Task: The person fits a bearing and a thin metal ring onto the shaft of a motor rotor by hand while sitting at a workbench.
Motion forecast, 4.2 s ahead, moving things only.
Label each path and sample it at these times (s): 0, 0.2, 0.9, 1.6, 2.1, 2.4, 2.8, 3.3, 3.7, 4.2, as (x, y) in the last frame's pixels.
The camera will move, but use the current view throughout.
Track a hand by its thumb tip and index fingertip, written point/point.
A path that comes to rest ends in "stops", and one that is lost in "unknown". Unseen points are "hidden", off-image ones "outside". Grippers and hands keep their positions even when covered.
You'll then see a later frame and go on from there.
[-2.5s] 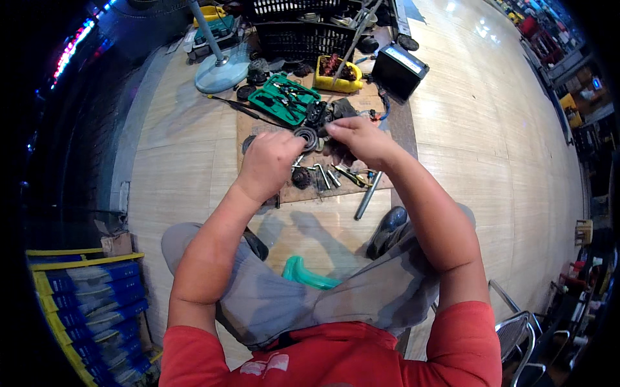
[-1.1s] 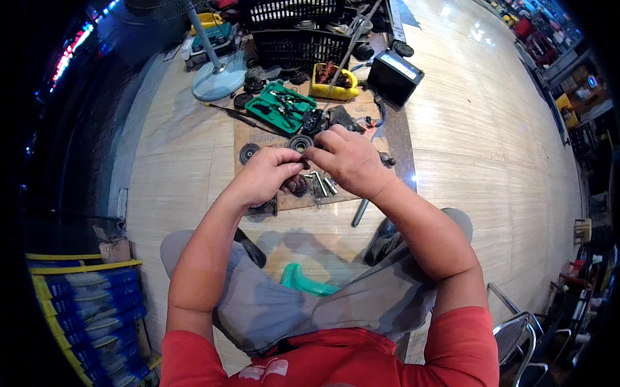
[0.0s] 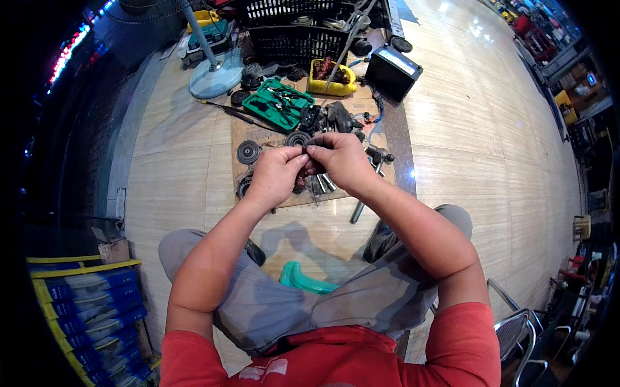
thin dark reddish-brown disc: (309, 146) (307, 147) (320, 127) (312, 131) (314, 142) (315, 141) (315, 140) (316, 142) (316, 138) (318, 144)
small thin metal ring: (305, 152) (303, 153) (310, 155) (310, 153) (313, 158) (313, 155) (313, 160) (315, 162) (312, 157) hidden
left hand: (305, 158)/(312, 161) (302, 156)/(307, 160) (308, 159)/(317, 165) (308, 157)/(319, 163) (313, 164)/(322, 169) (311, 162)/(317, 170) (312, 164)/(317, 172) (313, 168)/(320, 175) (309, 162)/(308, 173) (312, 172)/(310, 182)
right hand: (308, 149)/(305, 151) (306, 150)/(303, 152) (313, 131)/(312, 139) (315, 129)/(305, 136) (314, 131)/(308, 137) (311, 132)/(308, 142) (308, 136)/(311, 147) (310, 134)/(312, 144) (309, 135)/(309, 145) (319, 128)/(317, 138)

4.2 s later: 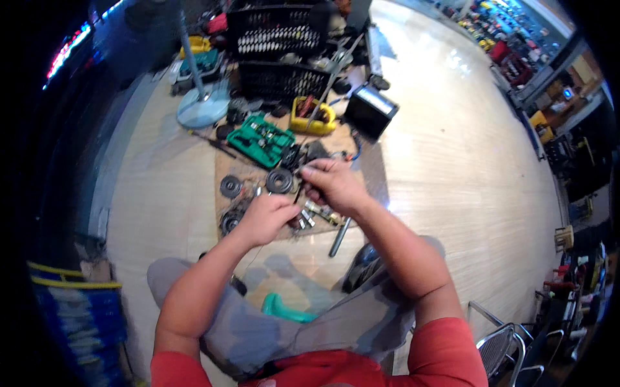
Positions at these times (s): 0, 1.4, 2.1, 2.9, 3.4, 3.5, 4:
thin dark reddish-brown disc: (301, 184) (296, 183) (295, 181) (281, 167) (293, 183) (293, 185) (299, 181)
small thin metal ring: hidden hidden (278, 180) (285, 191) (287, 195) stops
left hand: (295, 209)/(293, 218) (292, 205)/(284, 209) (274, 179)/(284, 189) (279, 186)/(276, 189) (280, 197)/(274, 195) (280, 197)/(274, 195) (284, 201)/(281, 203)
right hand: (302, 170)/(300, 178) (298, 174)/(305, 180) (300, 165)/(292, 182) (293, 195)/(295, 191) (296, 198)/(298, 194) (293, 197)/(297, 194) (290, 193)/(295, 198)

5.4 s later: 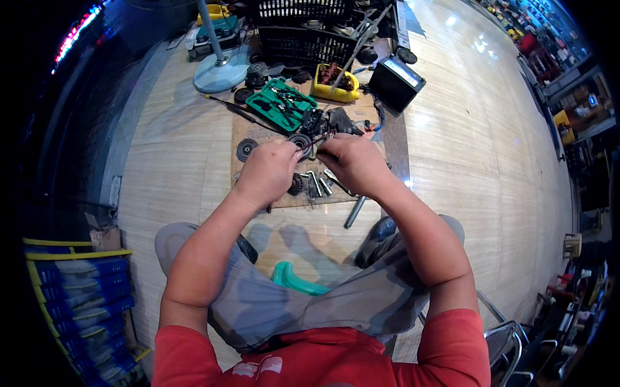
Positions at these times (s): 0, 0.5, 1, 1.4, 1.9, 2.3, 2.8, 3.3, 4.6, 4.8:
thin dark reddish-brown disc: (317, 142) hidden hidden hidden hidden hidden hidden hidden (318, 185) (316, 166)
small thin metal ring: hidden hidden hidden hidden hidden hidden hidden hidden (305, 166) (294, 147)
left hand: (298, 156)/(292, 156) (301, 182)/(296, 182) (302, 191)/(298, 191) (309, 175)/(302, 184) (309, 168)/(304, 171) (312, 175)/(308, 174) (311, 169)/(307, 171) (311, 167)/(305, 171) (299, 163)/(301, 169) (291, 145)/(295, 155)
right hand: (322, 159)/(325, 154) (331, 170)/(333, 171) (325, 192)/(323, 185) (322, 178)/(326, 175) (318, 176)/(318, 169) (322, 181)/(323, 176) (319, 177)/(321, 171) (319, 175)/(319, 170) (312, 171)/(309, 183) (315, 160)/(308, 162)

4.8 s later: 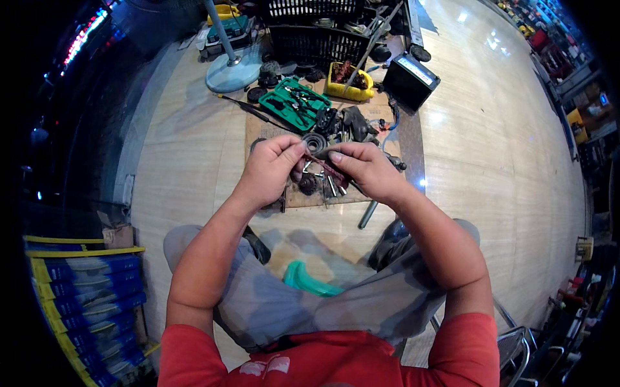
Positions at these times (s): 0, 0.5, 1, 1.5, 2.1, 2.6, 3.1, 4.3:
thin dark reddish-brown disc: (329, 167) (341, 148) (339, 142) (339, 144) (337, 146) (336, 147) (332, 150) (338, 141)
small thin metal ring: (306, 148) (317, 151) (321, 153) (321, 156) (321, 159) (319, 160) (318, 160) (315, 155)
left hand: (303, 146)/(307, 156) (309, 145)/(314, 161) (315, 157)/(314, 156) (315, 158)/(324, 168) (317, 164)/(314, 162) (315, 167)/(314, 161) (315, 166)/(317, 167) (311, 160)/(313, 162)
right hand: (328, 161)/(321, 163) (324, 158)/(325, 147) (328, 150)/(326, 158) (328, 157)/(326, 159) (325, 157)/(327, 165) (323, 156)/(323, 162) (321, 158)/(324, 163) (344, 148)/(331, 144)

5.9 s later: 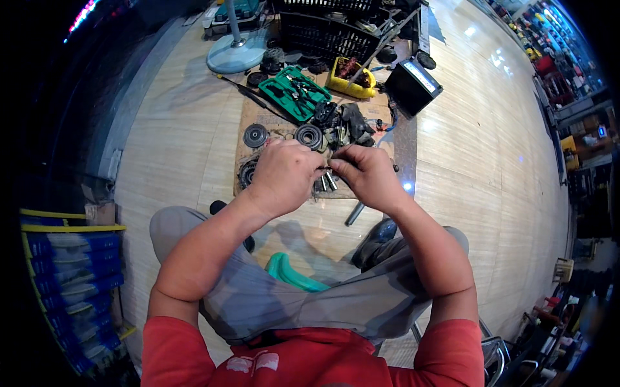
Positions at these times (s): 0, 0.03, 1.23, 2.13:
thin dark reddish-brown disc: (336, 155) (336, 156) (336, 151) (342, 141)
small thin metal ring: (325, 165) (325, 166) (325, 159) (329, 146)
left hand: (320, 170)/(314, 169) (320, 172)/(314, 170) (316, 165)/(313, 161) (318, 152)/(322, 150)
right hand: (333, 166)/(335, 162) (333, 166)/(335, 161) (331, 157)/(328, 165) (341, 145)/(334, 146)

